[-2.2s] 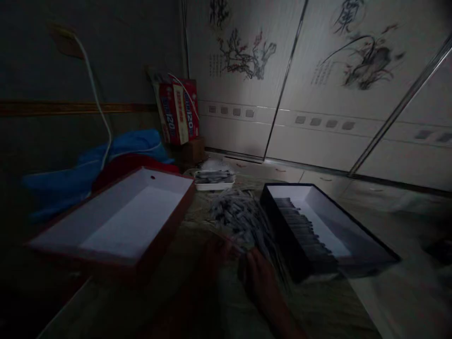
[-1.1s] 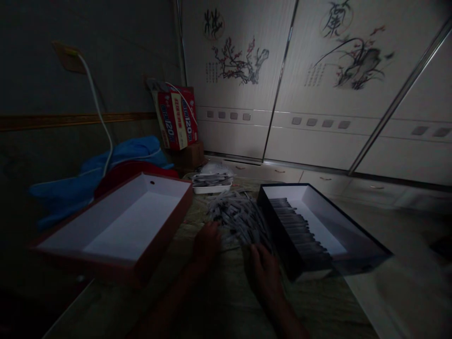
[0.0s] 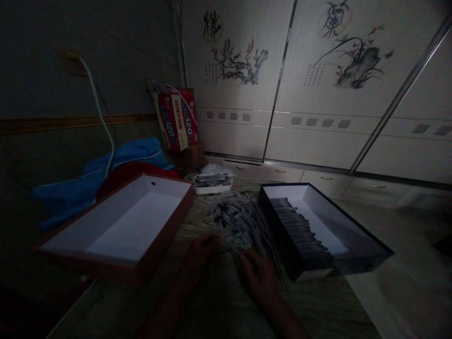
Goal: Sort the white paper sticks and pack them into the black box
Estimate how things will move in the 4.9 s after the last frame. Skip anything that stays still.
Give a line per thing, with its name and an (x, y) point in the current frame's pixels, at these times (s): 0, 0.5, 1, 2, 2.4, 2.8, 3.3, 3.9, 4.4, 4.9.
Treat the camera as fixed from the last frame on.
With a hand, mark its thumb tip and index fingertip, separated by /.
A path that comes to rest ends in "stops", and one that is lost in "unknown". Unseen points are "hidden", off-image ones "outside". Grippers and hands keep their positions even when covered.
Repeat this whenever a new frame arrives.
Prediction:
first small bunch of paper sticks: (234, 249) (234, 250) (233, 253) (231, 258) (258, 242) (300, 204) (283, 203) hidden hidden hidden
right hand: (243, 257)/(237, 260) (242, 259)/(236, 258) (238, 263)/(234, 264) (236, 259)/(237, 277) (264, 240)/(259, 249) (306, 205)/(303, 206) (293, 205)/(285, 206) (256, 254)/(253, 256) (243, 227)/(243, 226) (247, 234)/(246, 238)

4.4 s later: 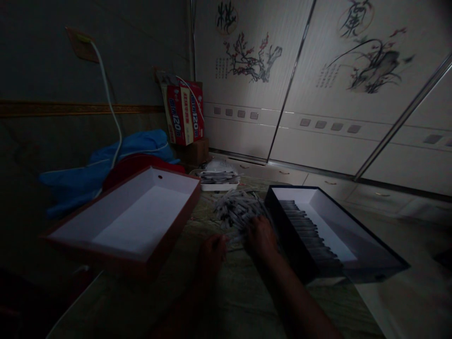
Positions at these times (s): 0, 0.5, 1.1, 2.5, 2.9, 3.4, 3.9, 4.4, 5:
second small bunch of paper sticks: hidden (239, 239) (243, 250) (243, 250) (242, 252) (242, 250) (253, 252) (232, 245) (219, 235)
left hand: (226, 236)/(229, 243) (227, 237)/(230, 244) (236, 242)/(236, 245) (219, 229)/(222, 232) (217, 229)/(217, 231) (223, 232)/(222, 235) (247, 256)/(245, 254) (217, 236)/(216, 233) (211, 234)/(210, 232)
right hand: (251, 227)/(250, 226) (256, 235)/(254, 238) (251, 263)/(244, 259) (260, 262)/(254, 263) (256, 268)/(249, 265) (256, 264)/(250, 261) unknown

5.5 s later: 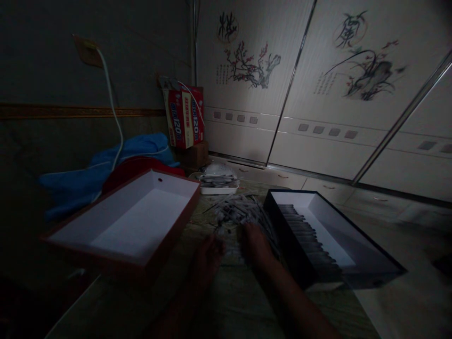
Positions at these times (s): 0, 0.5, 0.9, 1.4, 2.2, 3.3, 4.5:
second small bunch of paper sticks: (222, 242) (239, 247) stops
left hand: (215, 238)/(213, 237) (225, 239)/(224, 239) (227, 238)/(226, 239) (230, 240)/(228, 240) (233, 242)/(230, 244) stops
right hand: (247, 235)/(242, 235) (256, 256)/(255, 255) (257, 258)/(254, 254) unknown

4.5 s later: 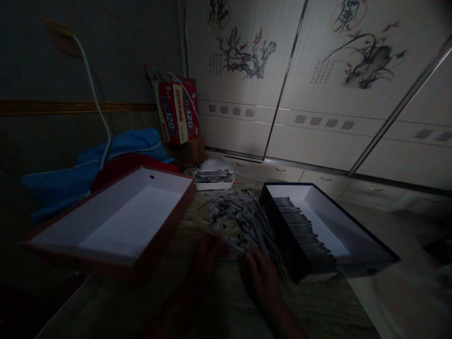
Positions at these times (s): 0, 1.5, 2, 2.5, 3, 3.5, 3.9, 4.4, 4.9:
second small bunch of paper sticks: (232, 246) (234, 246) (234, 245) (234, 247) (234, 248) (234, 247) (234, 248) (238, 250) (254, 246)
left hand: (224, 236)/(222, 240) (227, 237)/(224, 240) (225, 236)/(223, 239) (226, 237)/(224, 241) (226, 237)/(224, 240) (225, 238)/(223, 240) (226, 237)/(224, 241) (237, 255)/(238, 249) (234, 258)/(239, 254)

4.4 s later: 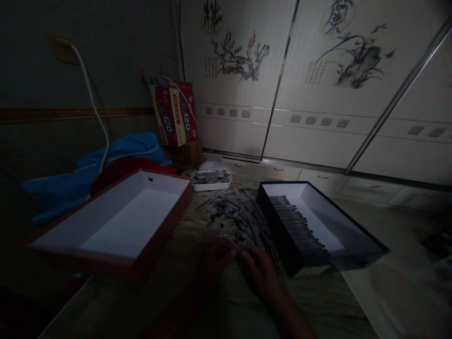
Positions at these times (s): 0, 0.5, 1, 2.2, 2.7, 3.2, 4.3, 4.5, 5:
second small bunch of paper sticks: (235, 248) (250, 243) (235, 241) (230, 249) (229, 255) (239, 242) (279, 196) hidden hidden
left hand: (234, 252)/(235, 246) (231, 255)/(237, 251) (219, 233)/(220, 235) (223, 236)/(226, 240) (222, 237)/(227, 242) (217, 232)/(224, 233) (212, 229)/(216, 237) stops
right hand: (245, 254)/(241, 253) (259, 243)/(256, 246) (248, 254)/(245, 246) (236, 264)/(231, 261) (233, 262)/(229, 274) unknown

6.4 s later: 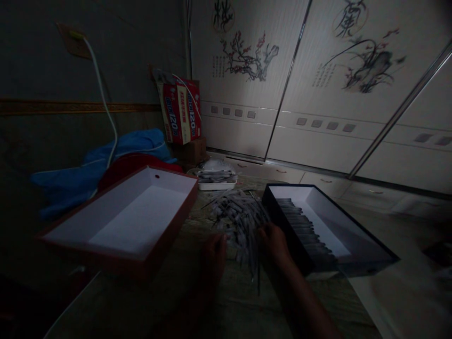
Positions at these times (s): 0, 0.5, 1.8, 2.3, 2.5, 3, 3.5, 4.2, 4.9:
third small bunch of paper sticks: (256, 234) (251, 246) (236, 245) (237, 245) (235, 244) (239, 249) (245, 249) (214, 233) (234, 244)
left hand: (225, 237)/(230, 240) (241, 250)/(242, 249) (204, 225)/(206, 226) (205, 225)/(205, 227) unknown
right hand: (261, 229)/(261, 233) (270, 240)/(265, 239) (268, 264)/(262, 262) (268, 267)/(262, 265) (268, 266)/(262, 265) (264, 270)/(256, 266) (268, 264)/(258, 250) (231, 224)/(229, 225) (250, 250)/(250, 249)

